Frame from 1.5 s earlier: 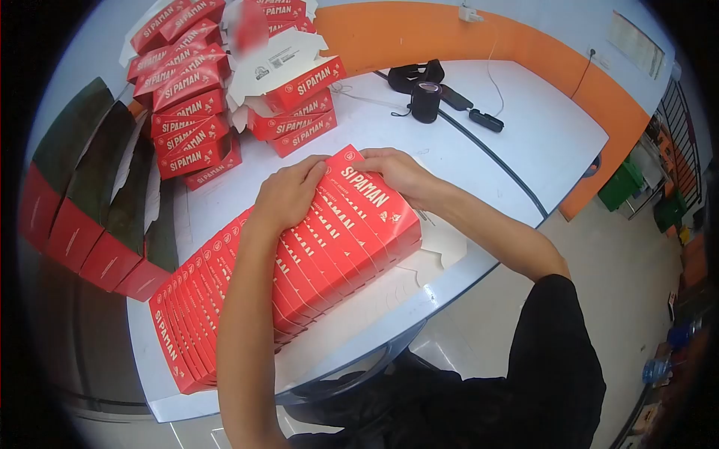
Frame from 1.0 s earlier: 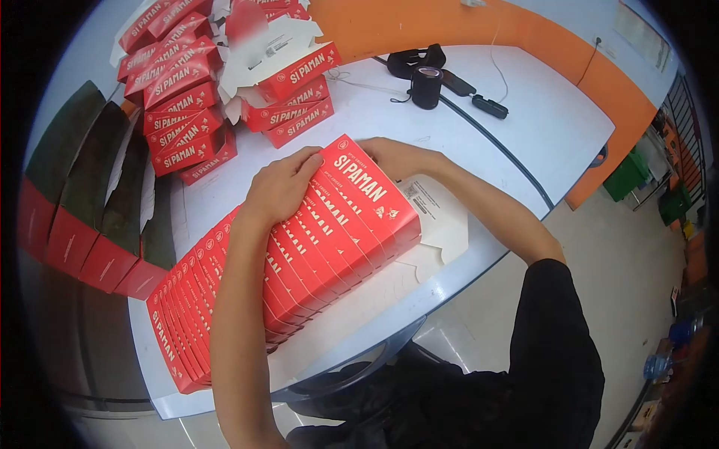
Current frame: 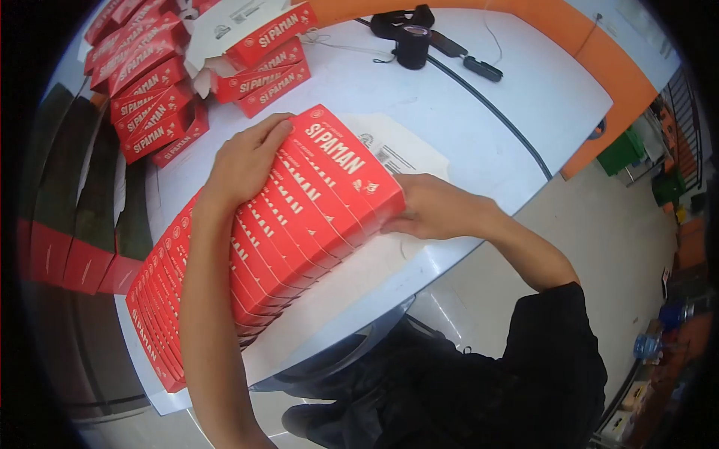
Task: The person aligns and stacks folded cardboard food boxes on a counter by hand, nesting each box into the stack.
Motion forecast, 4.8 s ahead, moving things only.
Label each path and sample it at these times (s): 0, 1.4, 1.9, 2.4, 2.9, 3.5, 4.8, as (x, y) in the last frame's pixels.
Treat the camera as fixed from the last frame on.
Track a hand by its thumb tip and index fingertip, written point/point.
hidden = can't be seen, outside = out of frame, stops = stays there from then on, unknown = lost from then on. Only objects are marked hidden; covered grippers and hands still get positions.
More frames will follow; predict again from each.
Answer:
red Si Paman food box: (265, 29) (265, 29) (265, 29) (265, 29) (251, 21) (378, 142) (365, 142)
left hand: (286, 123)/(290, 119) (309, 85)/(311, 118) (305, 105)/(320, 120) (313, 95)/(317, 125) (307, 86)/(315, 121) (302, 94)/(311, 100) (295, 75)/(304, 101)
right hand: (385, 232)/(365, 204) (374, 246)/(361, 230) (372, 244)/(361, 228) (403, 154)/(373, 135) (283, 10)/(275, 1) (362, 133)/(360, 119) (347, 128)/(326, 129)

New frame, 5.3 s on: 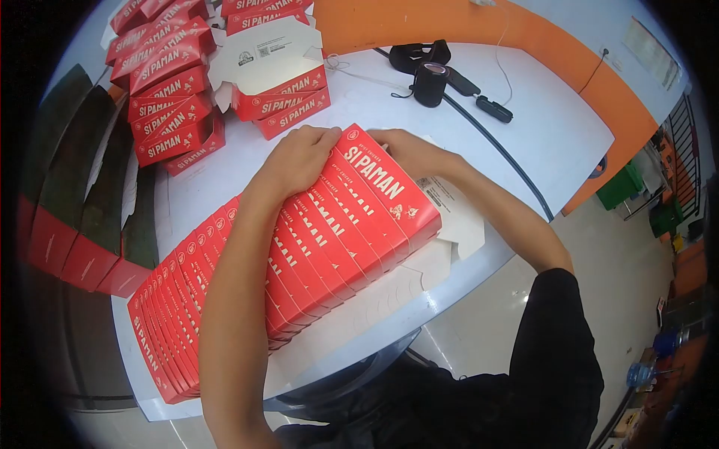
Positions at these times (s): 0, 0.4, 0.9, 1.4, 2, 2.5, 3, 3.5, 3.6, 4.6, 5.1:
red Si Paman food box: (389, 180) (389, 178) (390, 182) (388, 183) (382, 192) (381, 193) (381, 194) (378, 193) (377, 193) (374, 195) (375, 201)
left hand: (336, 128)/(332, 150) (333, 126)/(331, 148) (332, 136)/(337, 143) (338, 137)/(334, 148) (342, 133)/(332, 157) (347, 127)/(347, 143) (343, 122)/(350, 141) (341, 119)/(344, 139) (336, 114)/(342, 136) (337, 130)/(322, 153) (343, 133)/(339, 151)
right hand: (365, 170)/(354, 144) (351, 165)/(351, 142) (337, 173)/(330, 159) (429, 252)/(406, 227) (407, 268)/(400, 245) (393, 274)/(392, 248) (380, 278)/(392, 228) (431, 200)/(393, 182) (422, 153)/(385, 149) (346, 132)/(311, 135) (405, 140)/(379, 142)

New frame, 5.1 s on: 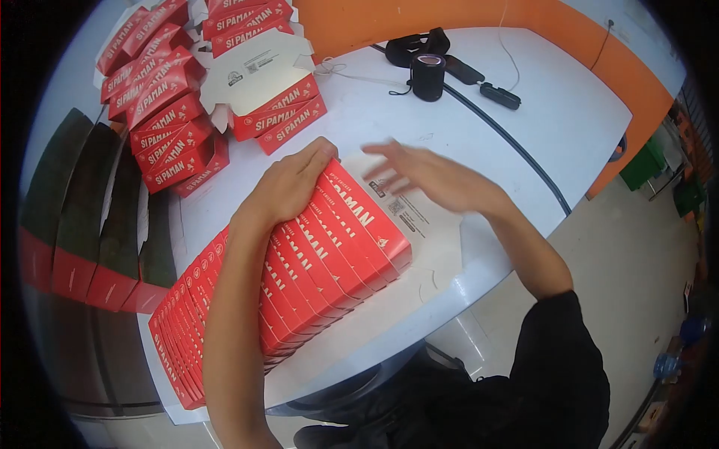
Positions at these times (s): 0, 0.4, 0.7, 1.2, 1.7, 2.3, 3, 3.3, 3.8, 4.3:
long stack of nested red food boxes: (275, 278) (279, 277) (274, 274) (264, 267) (252, 285) (258, 288) (245, 293) (247, 290) (266, 288) (267, 290)
red Si Paman food box: (371, 211) (370, 218) (366, 219) (362, 210) (359, 216) (359, 216) (360, 211) (367, 219) (362, 226) (349, 224)
red Si Paman food box: (272, 94) (272, 94) (272, 94) (272, 94) (272, 94) (272, 94) (263, 84) (289, 47) (400, 210) (388, 216)
left hand: (324, 147)/(328, 164) (327, 144)/(330, 167) (296, 118)/(329, 136) (367, 312)/(349, 230) (352, 322)/(336, 255) (186, 395)/(153, 377) (269, 367)/(217, 320) (258, 369)/(210, 314) (299, 252)/(278, 195) (327, 219)/(310, 176)
right hand: (384, 149)/(365, 150) (383, 287)/(371, 256) (376, 293)/(369, 263) (371, 282)/(373, 259) (383, 274)/(375, 254) (407, 149)/(387, 141) (286, 83)/(279, 82) (297, 64)/(298, 50) (384, 202)/(379, 169) (382, 206)/(375, 168)

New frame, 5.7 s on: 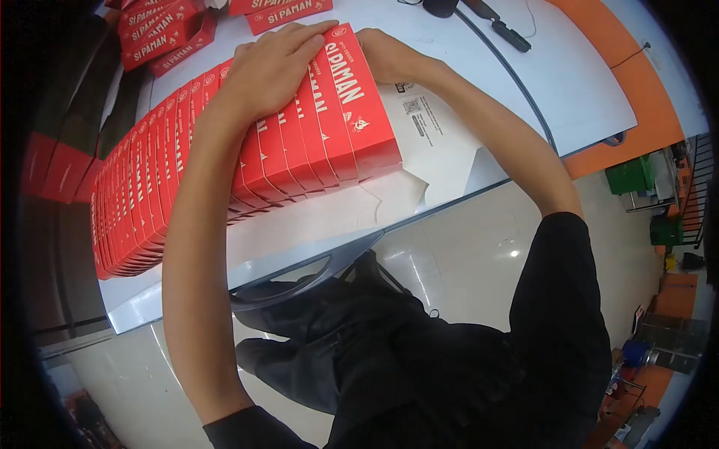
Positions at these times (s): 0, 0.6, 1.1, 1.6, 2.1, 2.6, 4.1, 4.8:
long stack of nested red food boxes: (245, 152) (245, 156) (241, 152) (240, 150) (243, 154) (236, 157) (229, 160) (242, 157)
red Si Paman food box: (362, 95) (365, 94) (363, 97) (358, 98) (357, 98) (351, 116) (353, 112) (345, 119)
left hand: (311, 42)/(326, 23) (305, 45)/(317, 25) (309, 43)/(324, 26) (309, 44)/(324, 22) (321, 45)/(344, 23) (333, 38)/(339, 43) (330, 23)/(322, 43) (354, 32)/(355, 46)
right hand: (341, 79)/(346, 61) (321, 74)/(319, 53) (393, 192)/(374, 151) (369, 188)/(376, 173) (341, 206)/(349, 168) (347, 197)/(343, 171) (342, 75)/(341, 78) (348, 75)/(343, 61)

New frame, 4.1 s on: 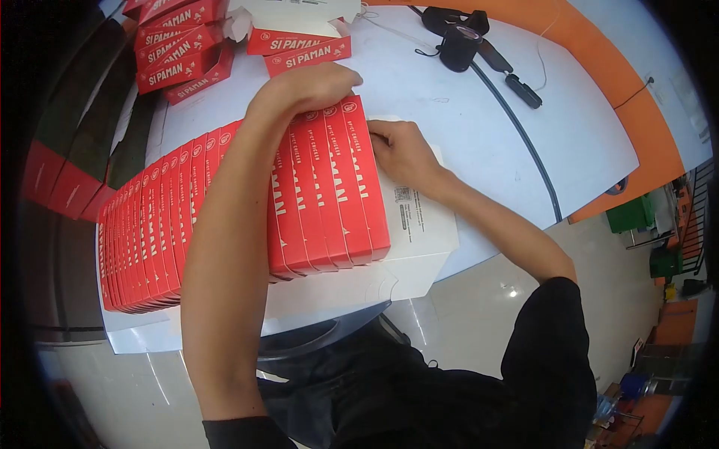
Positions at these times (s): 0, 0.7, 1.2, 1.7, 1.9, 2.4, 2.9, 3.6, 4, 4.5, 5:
long stack of nested red food boxes: (242, 208) (261, 208) (255, 210) (254, 206) (248, 207) (218, 209) (231, 213) (248, 212) stops
red Si Paman food box: (294, 36) (294, 36) (294, 36) (294, 36) (294, 36) (288, 30) (420, 17) (397, 169) (400, 165) (403, 159) (408, 163)
left hand: (351, 80)/(341, 98) (376, 96)/(375, 106) (373, 94)/(363, 119) (362, 96)/(358, 121) (365, 93)/(360, 120) (358, 74)/(358, 92) (358, 61)/(362, 104) (364, 66)/(353, 100) (375, 83)/(354, 98) (375, 80)/(346, 98) (373, 87)/(345, 105)
right hand: (360, 137)/(359, 138) (367, 139)/(362, 120) (359, 267)/(356, 255) (363, 266)/(356, 252) (377, 266)/(372, 253) (300, 41)/(300, 30) (422, 3)/outside (389, 157)/(374, 129) (394, 159)/(377, 131) (372, 141)/(372, 110) (364, 137)/(358, 119)

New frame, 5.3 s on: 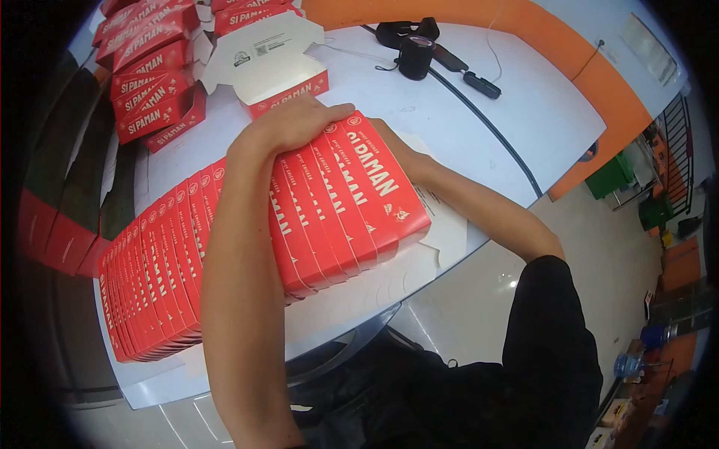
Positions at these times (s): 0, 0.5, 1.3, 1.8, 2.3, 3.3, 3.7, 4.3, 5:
long stack of nested red food boxes: (256, 241) (267, 239) (267, 238) (253, 237) (264, 227) (310, 210) (283, 211) (265, 225) (270, 222)
red Si Paman food box: (386, 175) (386, 175) (378, 179) (378, 178) (365, 194) (339, 212) (343, 208) (368, 185) (371, 186)
left hand: (353, 109)/(331, 126) (350, 107)/(356, 122) (350, 101)/(347, 128) (360, 109)/(351, 112) (359, 108)/(340, 126) (352, 105)/(346, 97) (332, 114)/(339, 114) (337, 78)/(355, 117) (345, 110)/(343, 131)
right hand: (336, 157)/(329, 128) (400, 259)/(390, 233) (378, 281)/(380, 250) (388, 279)/(377, 248) (333, 156)/(331, 124) (351, 159)/(332, 131) (337, 152)/(328, 126) (381, 181)/(376, 168) (391, 261)/(381, 247)

